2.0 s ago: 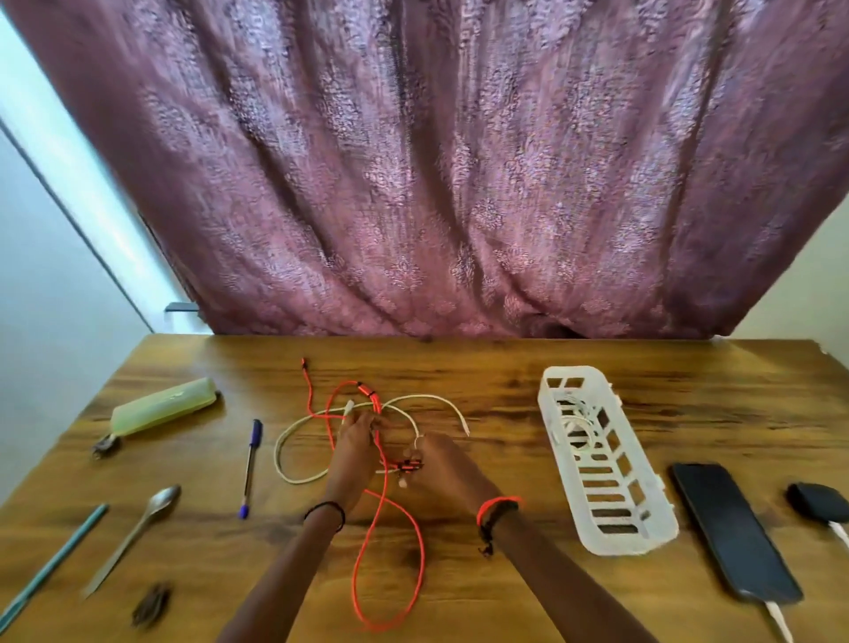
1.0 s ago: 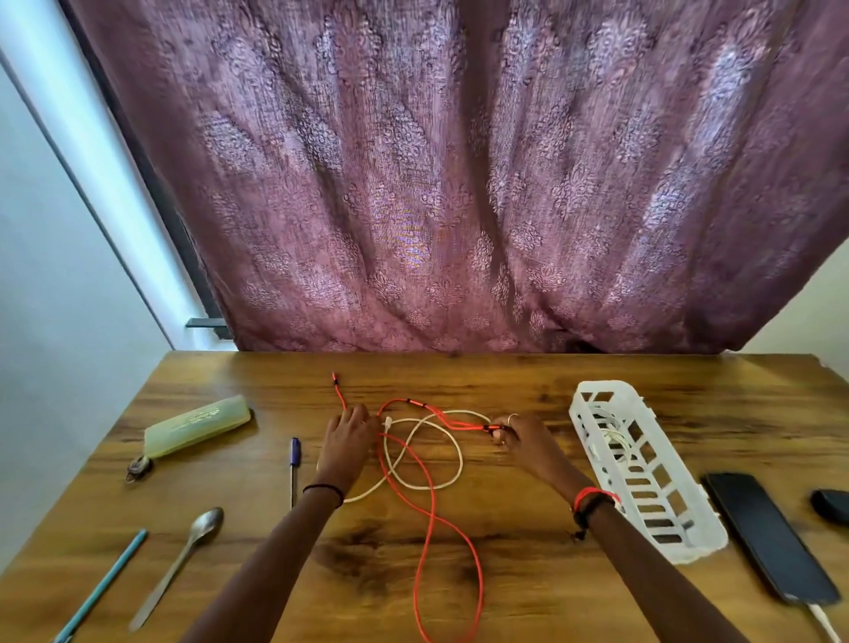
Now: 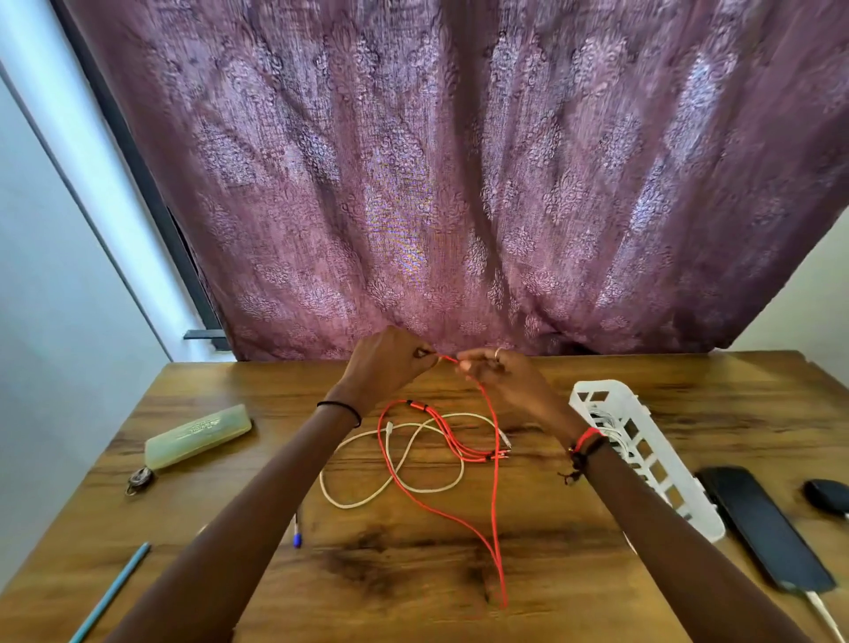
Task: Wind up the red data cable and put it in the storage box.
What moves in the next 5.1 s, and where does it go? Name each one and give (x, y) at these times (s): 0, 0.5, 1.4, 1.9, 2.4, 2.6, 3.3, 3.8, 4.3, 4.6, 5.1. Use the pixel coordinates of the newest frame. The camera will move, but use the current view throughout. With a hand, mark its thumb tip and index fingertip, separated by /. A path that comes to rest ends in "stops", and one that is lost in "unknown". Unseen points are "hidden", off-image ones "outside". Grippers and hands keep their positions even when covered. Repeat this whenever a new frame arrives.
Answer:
red data cable: (478, 453) (533, 441) (540, 402) (486, 449) (506, 455) (510, 455) (588, 393) (565, 402) (510, 324) (511, 349) (499, 358)
left hand: (438, 351)/(432, 346) (465, 314)/(467, 333) (463, 280)/(484, 268) (444, 258)/(435, 237) (506, 298)/(514, 282) (524, 305)/(531, 312) (538, 279)/(572, 280) (513, 281)/(547, 270) (504, 270)/(518, 266) (509, 305)/(506, 301) (501, 340)/(508, 361)
right hand: (462, 370)/(455, 364) (526, 322)/(519, 318) (506, 309)/(516, 308) (496, 346)/(493, 341) (542, 317)/(529, 311) (564, 304)/(552, 300) (568, 283)/(567, 264) (547, 309)/(543, 297) (523, 347)/(519, 345) (519, 356)/(523, 362) (516, 353)/(516, 349)

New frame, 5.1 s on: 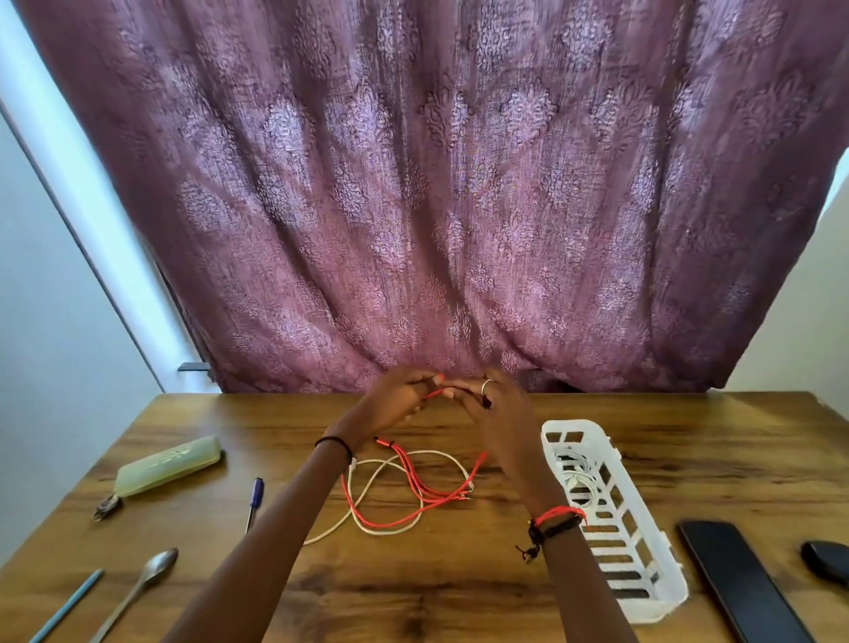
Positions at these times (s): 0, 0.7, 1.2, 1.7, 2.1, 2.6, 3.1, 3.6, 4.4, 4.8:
red data cable: (435, 394) (448, 393) (436, 356) (413, 338) (422, 319) (418, 325) (420, 307) (419, 277) (422, 255) (431, 240)
left hand: (441, 376)/(444, 397) (441, 374)/(460, 387) (423, 346)/(445, 325) (413, 307)/(417, 285) (429, 324)/(425, 337) (416, 318)/(427, 330) (403, 288)/(440, 296) (402, 261)/(433, 251) (426, 239)/(441, 242) (439, 254)/(435, 261)
right hand: (448, 389)/(454, 385) (463, 372)/(459, 359) (467, 373)/(463, 384) (422, 389)/(427, 396) (421, 382)/(421, 389) (435, 315)/(433, 310) (437, 275)/(441, 274) (442, 263)/(433, 270) (430, 308)/(429, 319) (450, 305)/(445, 304)

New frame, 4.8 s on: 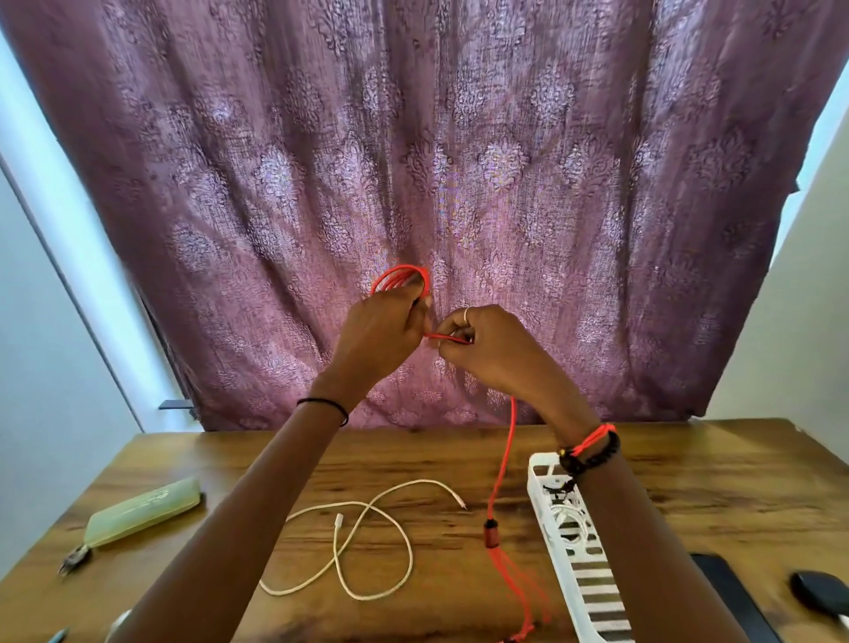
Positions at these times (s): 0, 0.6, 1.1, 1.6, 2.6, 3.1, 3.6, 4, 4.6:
red data cable: (414, 281) (435, 323) (433, 322) (394, 306) (452, 374) (449, 361) (448, 370) (443, 381) (439, 384)
left hand: (422, 294)/(418, 300) (425, 313)/(451, 319) (417, 312)/(448, 295) (395, 286)/(406, 273) (448, 357)/(472, 367) (429, 335)/(455, 339) (428, 339)/(448, 347) (444, 367)/(451, 371) (427, 365)/(440, 370)
right hand: (433, 343)/(429, 341) (452, 303)/(449, 295) (458, 304)/(449, 298) (420, 370)/(410, 367) (469, 353)/(476, 341) (454, 338)/(457, 380) (443, 374)/(431, 377) (446, 375)/(439, 386) (445, 377)/(430, 384)

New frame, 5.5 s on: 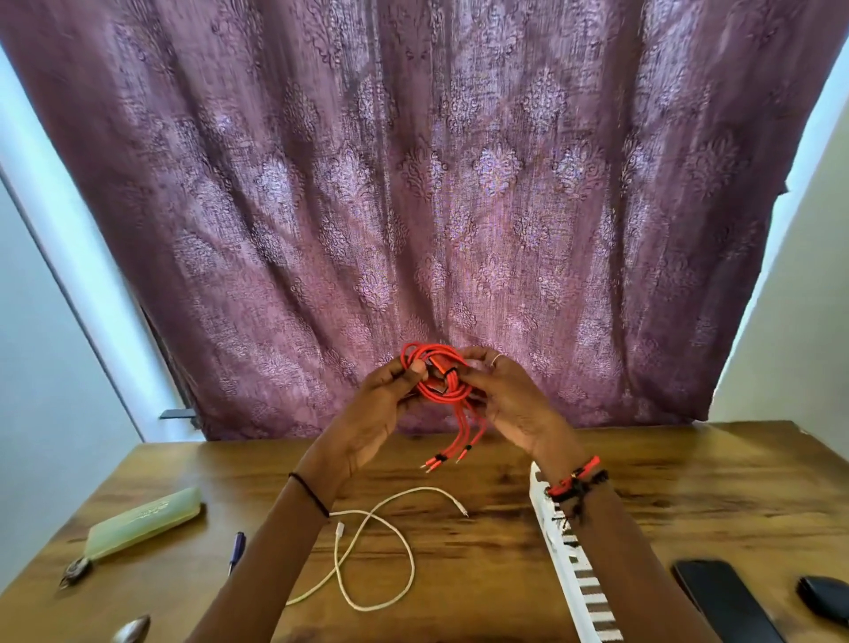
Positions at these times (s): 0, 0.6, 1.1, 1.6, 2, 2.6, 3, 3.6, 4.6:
red data cable: (442, 378) (424, 386) (432, 392) (433, 409) (432, 412) (421, 398) (433, 405) (433, 413) (437, 422)
left hand: (423, 370)/(439, 368) (413, 377)/(427, 378) (416, 374)/(424, 392) (415, 380)/(407, 374) (416, 390)/(411, 400) (391, 377)/(398, 396) (407, 390)/(418, 400) (417, 402)/(433, 413) (422, 426)/(428, 418)
right hand: (446, 375)/(450, 357) (426, 395)/(435, 384) (441, 396)/(438, 398) (458, 388)/(457, 397) (455, 382)/(459, 391) (457, 389)/(450, 367) (457, 404)/(460, 406) (437, 411)/(448, 432) (449, 425)/(452, 411)

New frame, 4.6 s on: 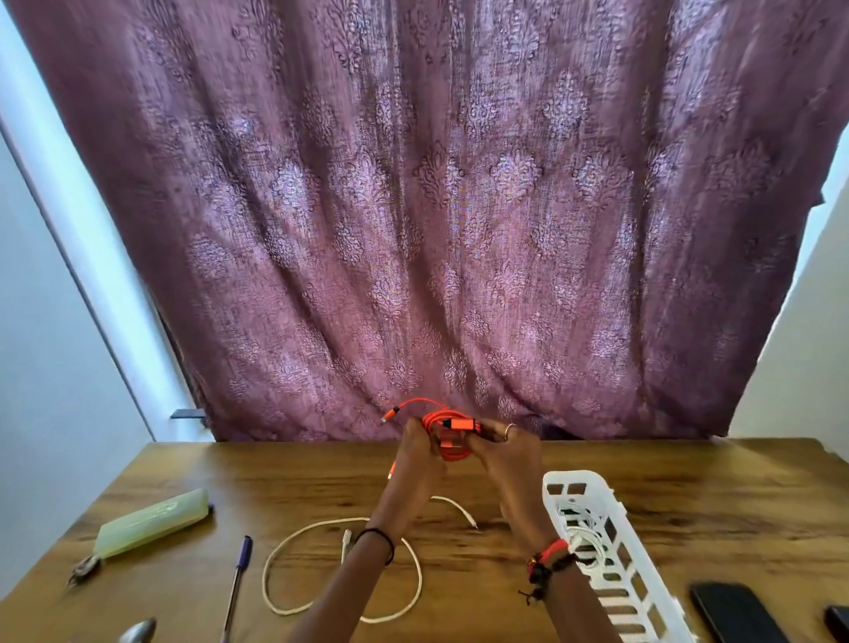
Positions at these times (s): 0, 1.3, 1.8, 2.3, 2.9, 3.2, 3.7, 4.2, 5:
red data cable: (448, 432) (456, 439) (460, 436) (442, 429) (446, 428) (453, 436) (456, 440) (447, 434) (457, 465)
left hand: (433, 436)/(440, 428) (441, 437)/(444, 436) (451, 438)/(461, 429) (437, 432)/(447, 428) (441, 422)/(447, 413) (437, 438)/(438, 416) (437, 435)/(449, 431) (425, 433)/(438, 433) (450, 452)/(460, 445)
right hand: (461, 435)/(464, 422) (467, 439)/(460, 435) (465, 431)/(464, 437) (445, 450)/(454, 430) (452, 438)/(454, 434) (462, 447)/(460, 441) (469, 471)/(484, 456) (485, 462)/(460, 454) (471, 445)/(473, 440)

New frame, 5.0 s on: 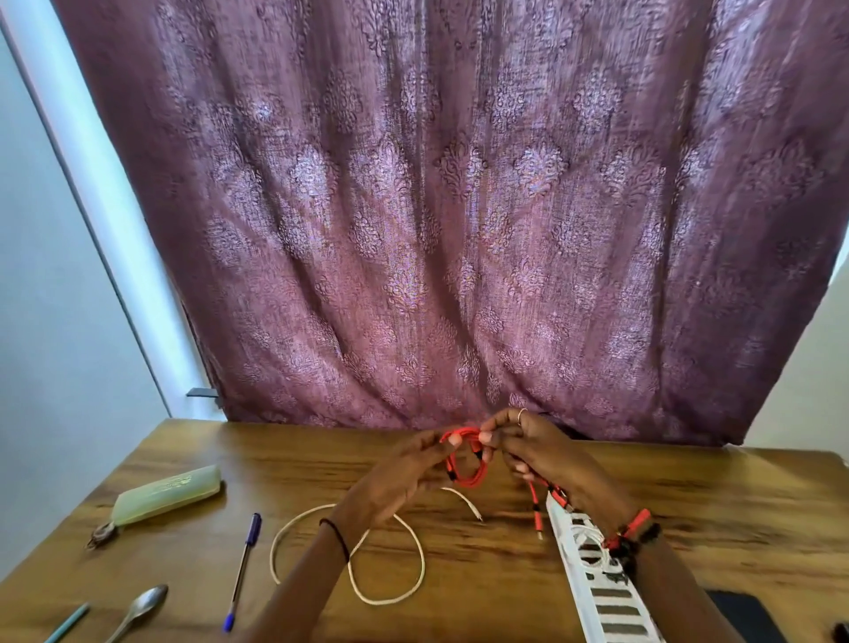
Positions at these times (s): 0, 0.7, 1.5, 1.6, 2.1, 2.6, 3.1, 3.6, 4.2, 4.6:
red data cable: (466, 456) (461, 469) (466, 434) (465, 435) (460, 436) (460, 444) (463, 437) (468, 436) (465, 444) (465, 442)
left hand: (459, 443)/(469, 437) (462, 456)/(473, 449) (458, 431)/(470, 413) (457, 430)/(469, 412) (447, 434)/(454, 418) (442, 444)/(443, 434) (435, 430)/(441, 414) (443, 430)/(452, 417) stops
right hand: (480, 438)/(483, 433) (480, 443)/(463, 431) (472, 426)/(487, 404) (472, 424)/(484, 401) (469, 428)/(479, 419) (463, 438)/(468, 429) (462, 448)/(466, 433) (473, 445)/(465, 432) (475, 453)/(491, 411) (475, 466)/(473, 445)

